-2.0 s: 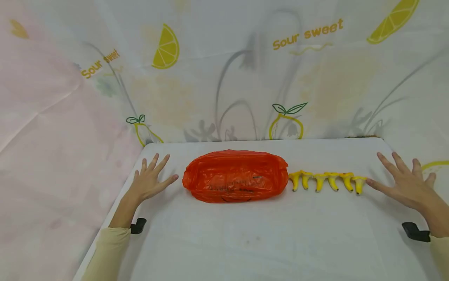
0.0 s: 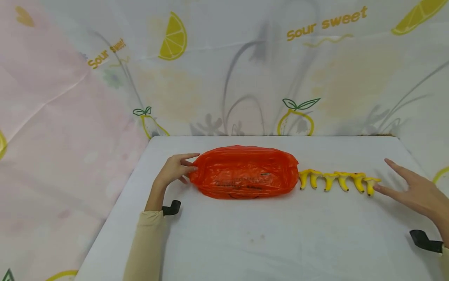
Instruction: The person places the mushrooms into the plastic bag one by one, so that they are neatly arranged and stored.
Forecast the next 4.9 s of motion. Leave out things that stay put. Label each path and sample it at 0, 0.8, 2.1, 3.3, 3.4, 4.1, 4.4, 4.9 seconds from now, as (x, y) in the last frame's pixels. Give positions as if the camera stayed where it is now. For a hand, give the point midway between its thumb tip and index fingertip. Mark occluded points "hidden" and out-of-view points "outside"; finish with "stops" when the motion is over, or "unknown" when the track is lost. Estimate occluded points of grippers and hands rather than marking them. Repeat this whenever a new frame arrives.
yellow mushroom with pale stem: (370, 184) (370, 184) (328, 158) (239, 162) (236, 163) (215, 172) stops
right hand: (381, 172) (375, 182) (332, 156) (239, 159) (235, 160) (213, 168) stops

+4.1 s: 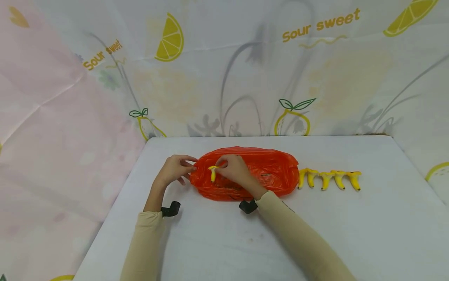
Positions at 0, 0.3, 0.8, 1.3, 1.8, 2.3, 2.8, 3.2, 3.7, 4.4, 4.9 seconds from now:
right hand: (211, 168) (210, 170) (210, 169) (230, 167) (260, 165) (300, 165) (334, 168) (348, 172) (353, 176) (354, 177) (357, 178)

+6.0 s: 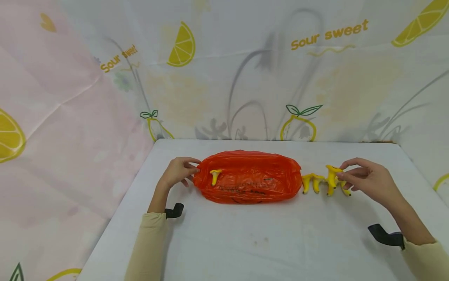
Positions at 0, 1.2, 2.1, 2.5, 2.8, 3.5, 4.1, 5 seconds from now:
yellow mushroom: (332, 174) (255, 172) (229, 174) stops
right hand: (337, 173) (256, 169) (227, 171) (225, 173) (224, 173) (235, 169) (259, 165) (312, 166)

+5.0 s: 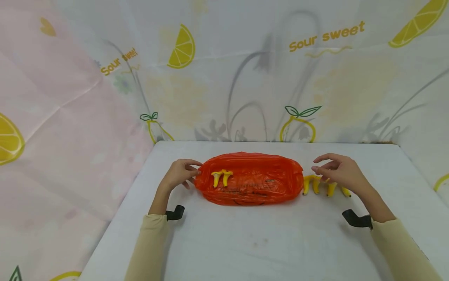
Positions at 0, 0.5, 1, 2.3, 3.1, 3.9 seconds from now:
yellow mushroom: (345, 190) (345, 190) (345, 190) (347, 179) (317, 171) (281, 171)
right hand: (311, 166) (329, 173) (340, 178) (346, 176) (317, 168) (280, 167)

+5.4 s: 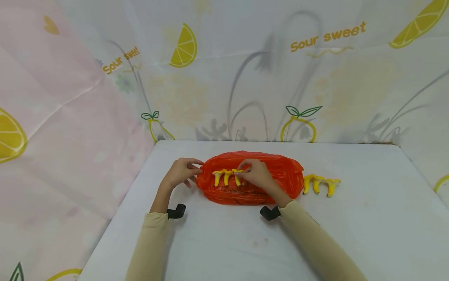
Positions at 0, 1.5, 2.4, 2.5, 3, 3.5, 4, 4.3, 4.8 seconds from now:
right hand: (233, 173) (256, 170) (298, 168) (302, 169) (317, 174) (329, 182) (333, 186) (335, 183) (334, 175)

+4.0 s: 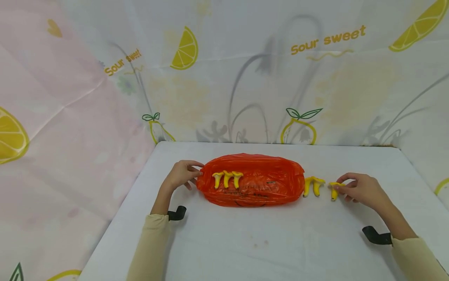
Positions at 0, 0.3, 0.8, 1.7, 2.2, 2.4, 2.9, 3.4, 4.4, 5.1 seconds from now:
yellow mushroom: (335, 190) (337, 187) (333, 181) (290, 175) (270, 173) (263, 173) (251, 176) (246, 177) stops
right hand: (333, 188) (335, 185) (334, 177) (290, 171) (268, 170) (261, 170) (248, 172) (243, 174) (251, 173) (278, 171)

